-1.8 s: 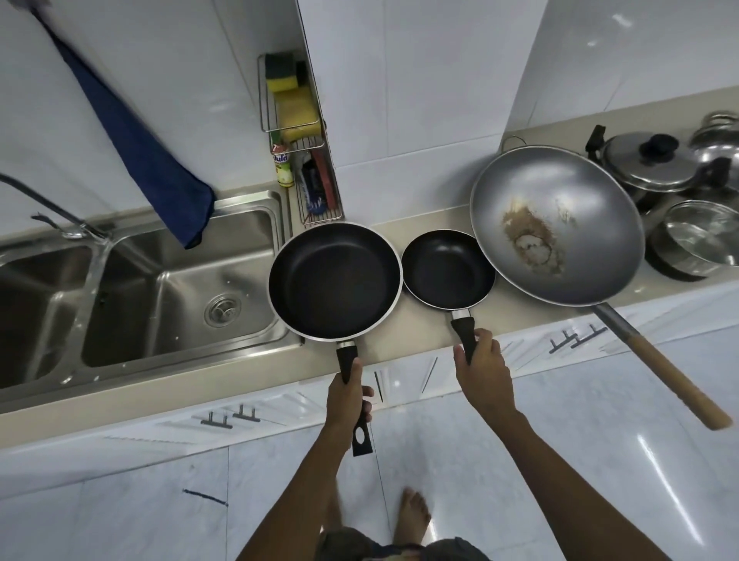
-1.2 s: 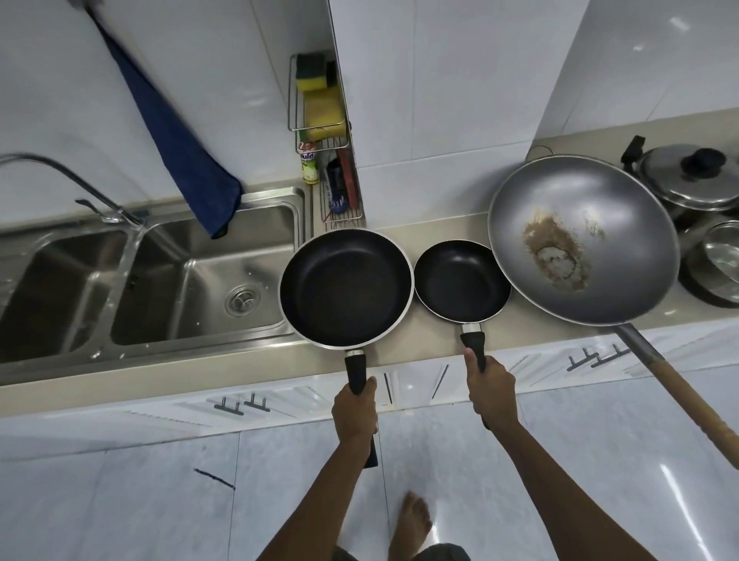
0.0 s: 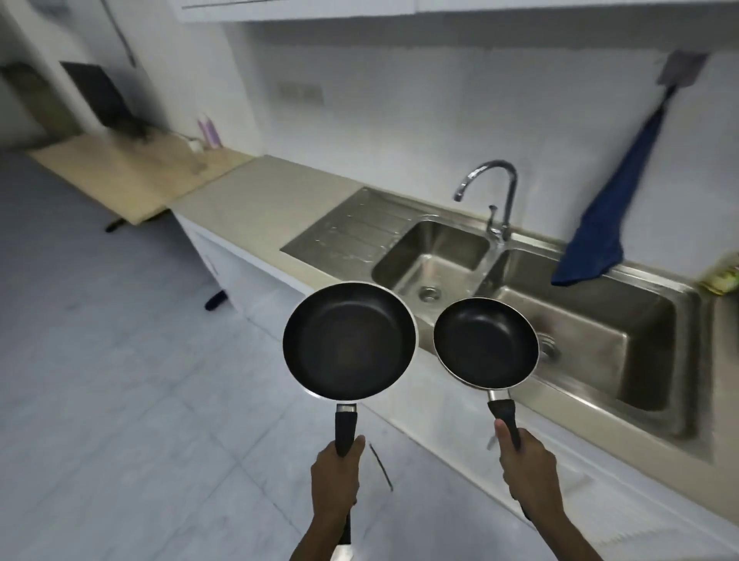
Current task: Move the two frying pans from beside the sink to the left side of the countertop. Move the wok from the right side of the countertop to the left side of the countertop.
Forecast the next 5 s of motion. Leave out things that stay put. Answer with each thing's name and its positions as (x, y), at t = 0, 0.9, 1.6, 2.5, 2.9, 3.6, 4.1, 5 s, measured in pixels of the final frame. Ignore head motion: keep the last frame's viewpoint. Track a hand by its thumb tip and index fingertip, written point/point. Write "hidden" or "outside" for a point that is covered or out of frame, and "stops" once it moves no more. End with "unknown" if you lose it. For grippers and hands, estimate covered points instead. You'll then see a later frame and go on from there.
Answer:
large black frying pan: (350, 341) (184, 211) (192, 167) (238, 152) (241, 155) stops
small black frying pan: (486, 344) (271, 210) (251, 176) (279, 169) (283, 172) (292, 170) (294, 172) (297, 174)
left hand: (361, 437)/(355, 462) (190, 259)/(185, 271) (178, 197)/(170, 204) (216, 170)/(210, 179) (217, 173)/(211, 182) (218, 172)/(210, 180) (217, 171)/(211, 181) (208, 180)/(216, 172)
right hand: (498, 425)/(502, 458) (265, 240)/(265, 254) (227, 193)/(222, 204) (251, 176)/(243, 186) (253, 178)/(244, 187) (259, 174)/(252, 183) (259, 174)/(253, 183) (226, 187)/(239, 189)

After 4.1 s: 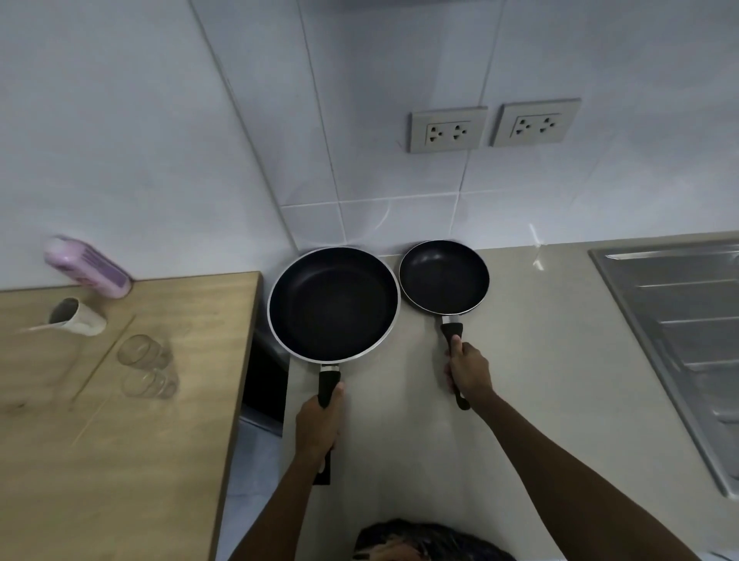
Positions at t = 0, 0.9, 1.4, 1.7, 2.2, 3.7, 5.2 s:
left hand: (339, 384)/(342, 414) (395, 440)/(374, 398) outside/(682, 508) outside outside outside outside
right hand: (459, 337)/(448, 362) (474, 430)/(487, 409) outside outside outside outside outside

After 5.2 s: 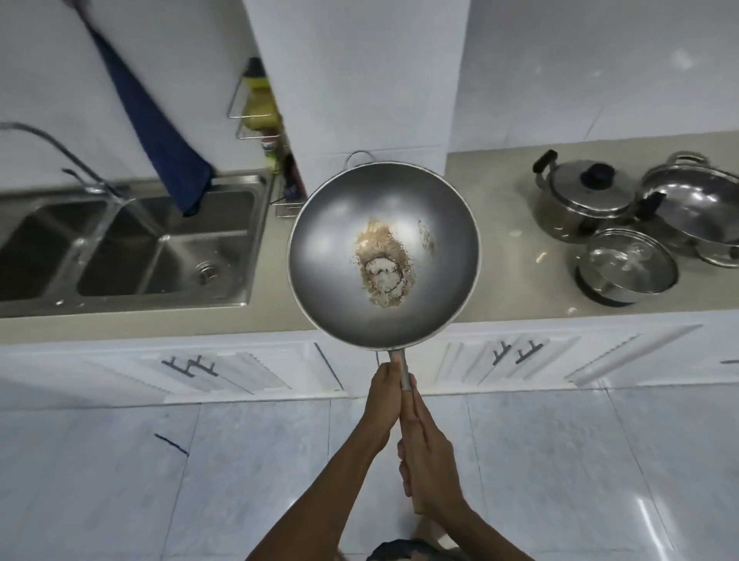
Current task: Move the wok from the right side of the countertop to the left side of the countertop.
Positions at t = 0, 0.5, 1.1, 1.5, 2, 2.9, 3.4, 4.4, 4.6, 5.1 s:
steel wok with wooden handle: (385, 256) (46, 357) outside outside outside outside outside outside outside outside
left hand: (395, 357)/(414, 382) (105, 447)/(151, 458) outside outside outside outside outside outside outside outside
right hand: (405, 433)/(397, 460) (110, 521)/(115, 498) outside outside outside outside outside outside outside outside

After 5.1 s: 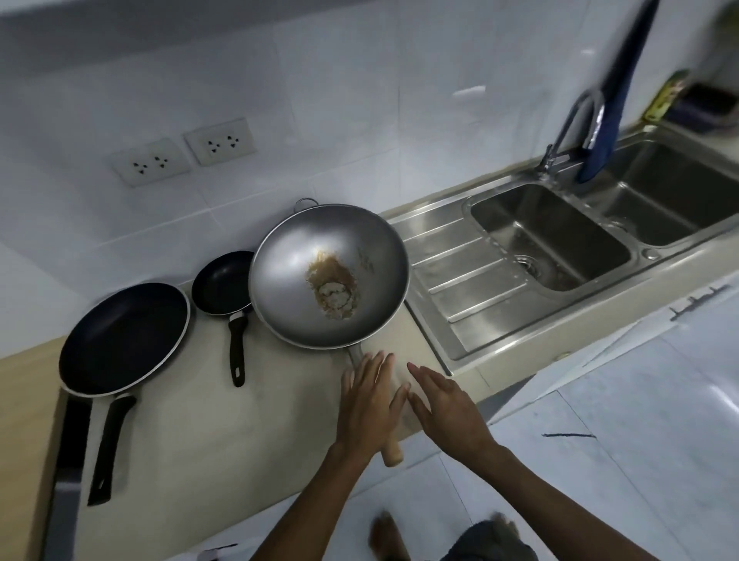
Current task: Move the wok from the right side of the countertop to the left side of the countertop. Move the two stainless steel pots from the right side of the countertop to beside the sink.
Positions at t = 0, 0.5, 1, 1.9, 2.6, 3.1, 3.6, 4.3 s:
left hand: (409, 384)/(391, 354) (622, 379)/(589, 347) outside outside outside outside outside outside
right hand: (408, 393)/(412, 365) (631, 382)/(629, 354) outside outside outside outside outside outside

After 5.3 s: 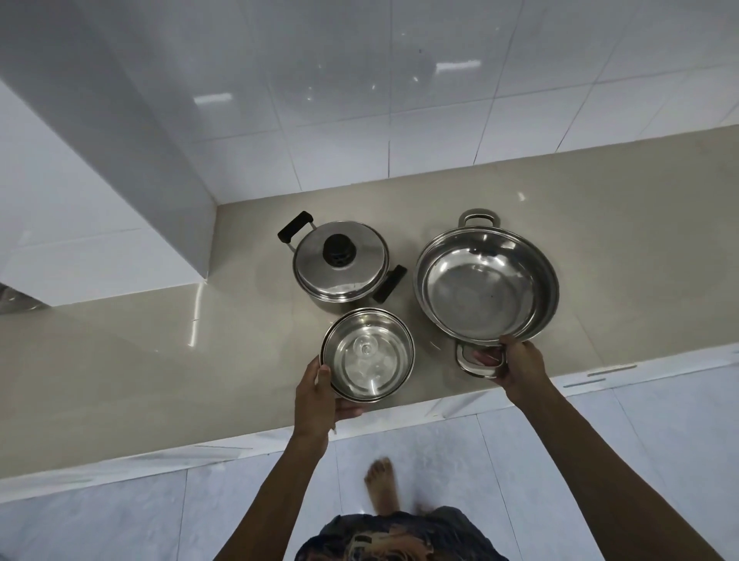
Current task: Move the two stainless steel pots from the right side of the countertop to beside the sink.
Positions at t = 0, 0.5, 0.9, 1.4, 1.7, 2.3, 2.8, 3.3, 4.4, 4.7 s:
small steel pot without handles: (367, 355) (353, 353) (312, 353) (119, 449) outside outside outside outside outside outside
wide two-handled steel pot: (486, 287) (498, 286) (512, 243) (257, 285) (22, 409) outside outside outside outside outside
left hand: (325, 367)/(338, 356) (324, 382)/(324, 363) (283, 392)/(281, 371) (51, 520)/(55, 498) outside outside outside outside outside outside
right hand: (489, 338)/(489, 331) (514, 339)/(513, 336) (533, 303)/(529, 299) (292, 346)/(288, 340) (45, 470)/(57, 466) outside outside outside outside outside

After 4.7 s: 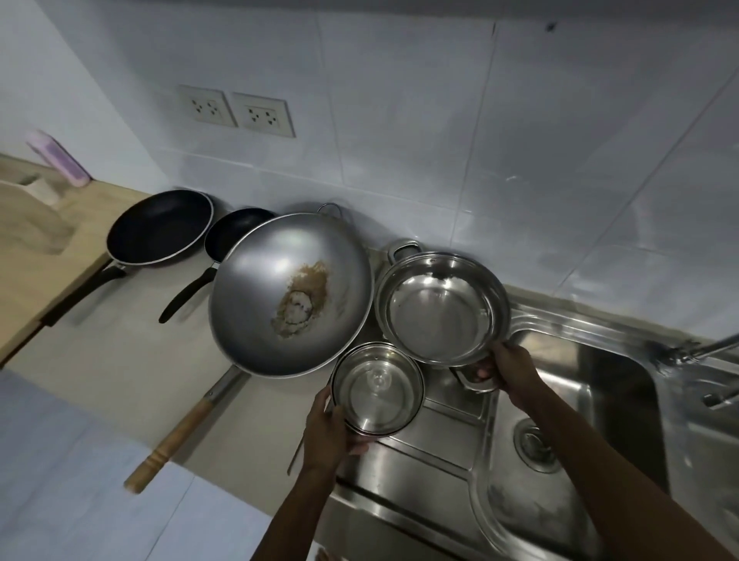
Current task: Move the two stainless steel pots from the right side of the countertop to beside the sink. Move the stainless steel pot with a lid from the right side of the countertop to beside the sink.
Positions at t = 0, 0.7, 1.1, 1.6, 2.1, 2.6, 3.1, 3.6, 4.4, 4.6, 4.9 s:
left hand: (345, 403)/(344, 382) (346, 413)/(343, 396) (348, 418)/(347, 401) (348, 422)/(335, 403) (459, 470)/(438, 414) outside unknown
right hand: (483, 341)/(479, 350) (487, 335)/(479, 347) (486, 342)/(479, 356) (500, 341)/(491, 357) (559, 473)/(575, 453) outside unknown

